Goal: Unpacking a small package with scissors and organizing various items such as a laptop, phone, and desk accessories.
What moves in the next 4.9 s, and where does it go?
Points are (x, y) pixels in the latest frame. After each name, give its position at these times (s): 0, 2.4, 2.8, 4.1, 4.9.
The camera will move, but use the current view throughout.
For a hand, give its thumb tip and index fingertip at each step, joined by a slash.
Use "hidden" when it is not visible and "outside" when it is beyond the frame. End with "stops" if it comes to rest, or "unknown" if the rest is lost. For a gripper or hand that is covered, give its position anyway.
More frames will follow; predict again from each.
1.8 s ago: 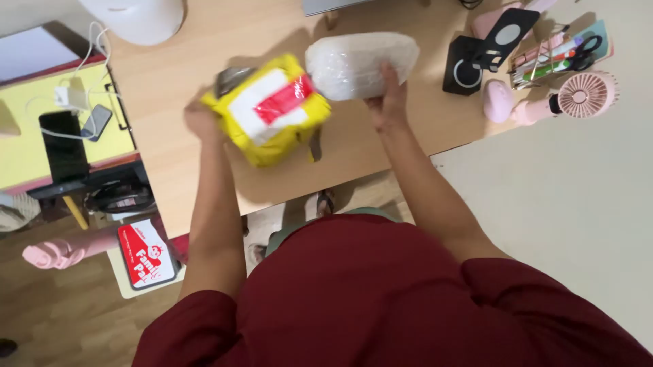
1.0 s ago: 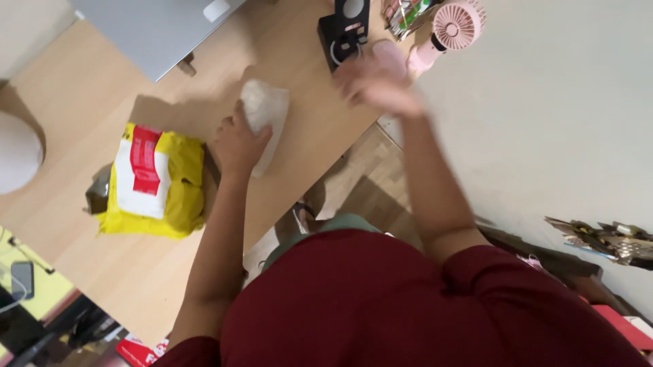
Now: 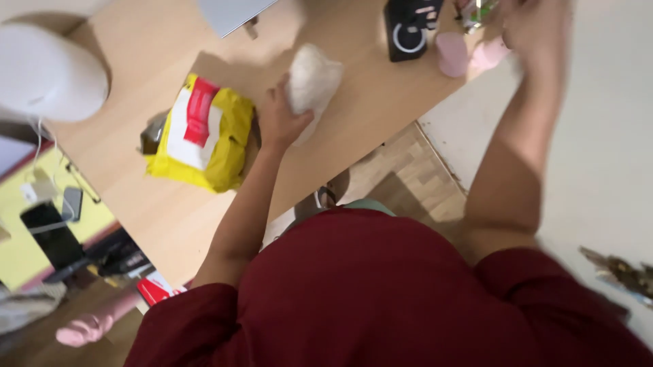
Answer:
white bubble wrap: (312, 84) (250, 118) hidden (248, 123) (247, 124)
black-handled scissors: hidden (293, 124) (302, 124) (289, 115) (308, 136)
left hand: (309, 116)/(286, 75) (284, 117)/(269, 101) unknown

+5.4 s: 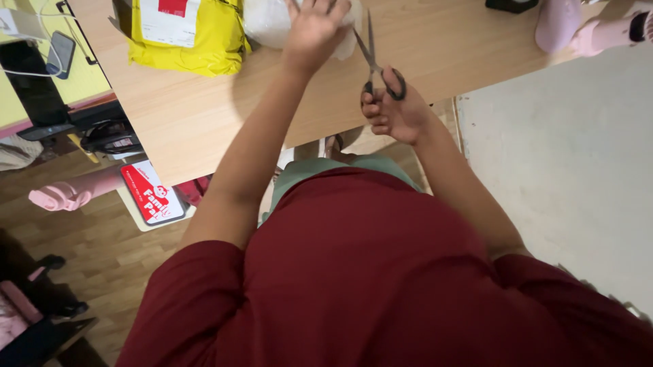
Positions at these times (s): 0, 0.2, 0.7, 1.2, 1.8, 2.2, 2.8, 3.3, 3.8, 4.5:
white bubble wrap: (291, 22) (291, 22) (285, 21) (291, 18) (298, 26) (332, 34) (318, 20) (303, 7) (294, 18) (283, 30)
black-handled scissors: (375, 69) (373, 67) (355, 34) (349, 48) (363, 50) (371, 57) (370, 82) (344, 67) (337, 75) (322, 73)
left hand: (347, 27)/(345, 8) (351, 18)/(347, 2) (344, 21)/(347, 14) (342, 29)/(342, 23) (336, 42)/(338, 34) (329, 38)/(343, 21) (321, 34)/(325, 18) (323, 36)/(324, 31) (280, 18)/(281, 14) (272, 35)/(272, 28)
right hand: (389, 63)/(370, 102) (388, 63)/(367, 99) (365, 22)/(349, 60) (351, 25)/(349, 55) (372, 44)/(359, 82) (390, 51)/(368, 89) (382, 79)/(367, 114) (351, 71)/(346, 97) (343, 81)/(351, 101) (332, 71)/(327, 106)

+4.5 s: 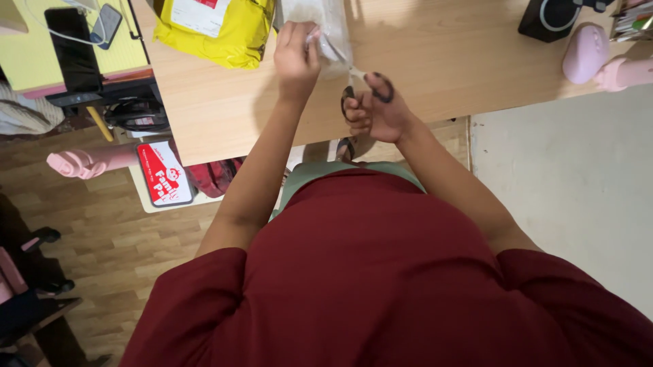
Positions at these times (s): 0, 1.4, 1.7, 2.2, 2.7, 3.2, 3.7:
white bubble wrap: (324, 31) (340, 36) (336, 48) (336, 51) (347, 45) (339, 24) (347, 40)
black-handled scissors: (355, 75) (360, 65) (362, 64) (373, 78) (382, 27) (391, 20) (393, 27)
left hand: (314, 34)/(314, 28) (333, 55)/(335, 53) (305, 33)/(314, 33) (325, 25)/(321, 10) (348, 23)/(329, 1) outside (314, 7)/(344, 1)
right hand: (366, 75)/(355, 108) (370, 55)/(354, 84) (361, 64)/(363, 84) (383, 75)/(374, 108) (350, 36)/(380, 25) (360, 42)/(382, 33) (363, 52)/(379, 36)

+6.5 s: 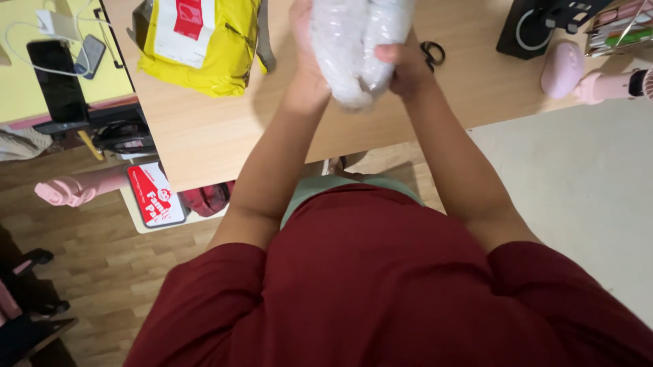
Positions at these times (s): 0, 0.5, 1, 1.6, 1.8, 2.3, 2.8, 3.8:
white bubble wrap: (357, 49) (368, 53) (370, 26) (338, 34) (335, 44) (329, 51) (341, 35) (331, 19)
right hand: (375, 54)/(359, 19) (396, 66)/(361, 38) (375, 30)/(379, 4) (382, 19)/(347, 5) (366, 19)/(337, 27) (361, 70)/(332, 58) (353, 41)/(358, 19) (382, 15)/(392, 6)

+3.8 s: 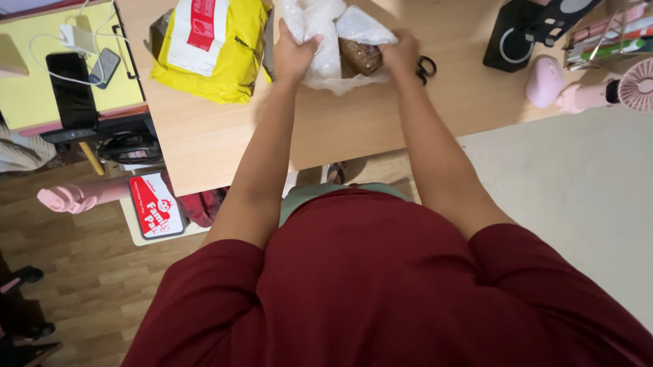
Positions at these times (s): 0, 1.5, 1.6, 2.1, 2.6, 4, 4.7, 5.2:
white bubble wrap: (335, 43) outside stops
glass jar with black lid: (360, 56) (399, 221) (404, 263) outside outside outside outside outside
small green and white wrapper: hidden hidden hidden hidden hidden outside (463, 363) outside
left hand: (318, 39)/(286, 17) (383, 73)/(368, 33) (416, 170)/(432, 154) outside outside outside (460, 358)/(457, 349) outside
right hand: (381, 40)/(391, 32) (395, 221)/(399, 195) (406, 265)/(406, 237) outside outside outside outside outside

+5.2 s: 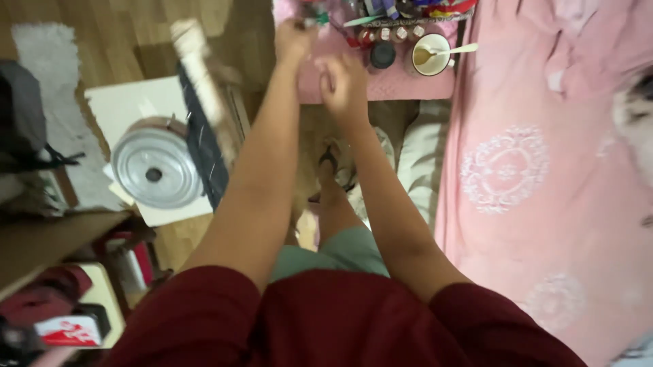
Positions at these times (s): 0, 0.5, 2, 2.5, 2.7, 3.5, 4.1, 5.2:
round metal lid with black knob: (155, 171) (155, 171) (146, 184) (174, 145) (148, 159) hidden hidden hidden
left hand: (315, 23)/(307, 24) (147, 169)/(155, 182) (115, 185)/(107, 186) (178, 151)/(167, 140) (143, 168)/(125, 156) outside outside outside
right hand: (326, 73)/(320, 61) (144, 187)/(157, 189) (163, 168)/(164, 158) (193, 176)/(189, 167) (143, 190)/(139, 182) outside outside outside

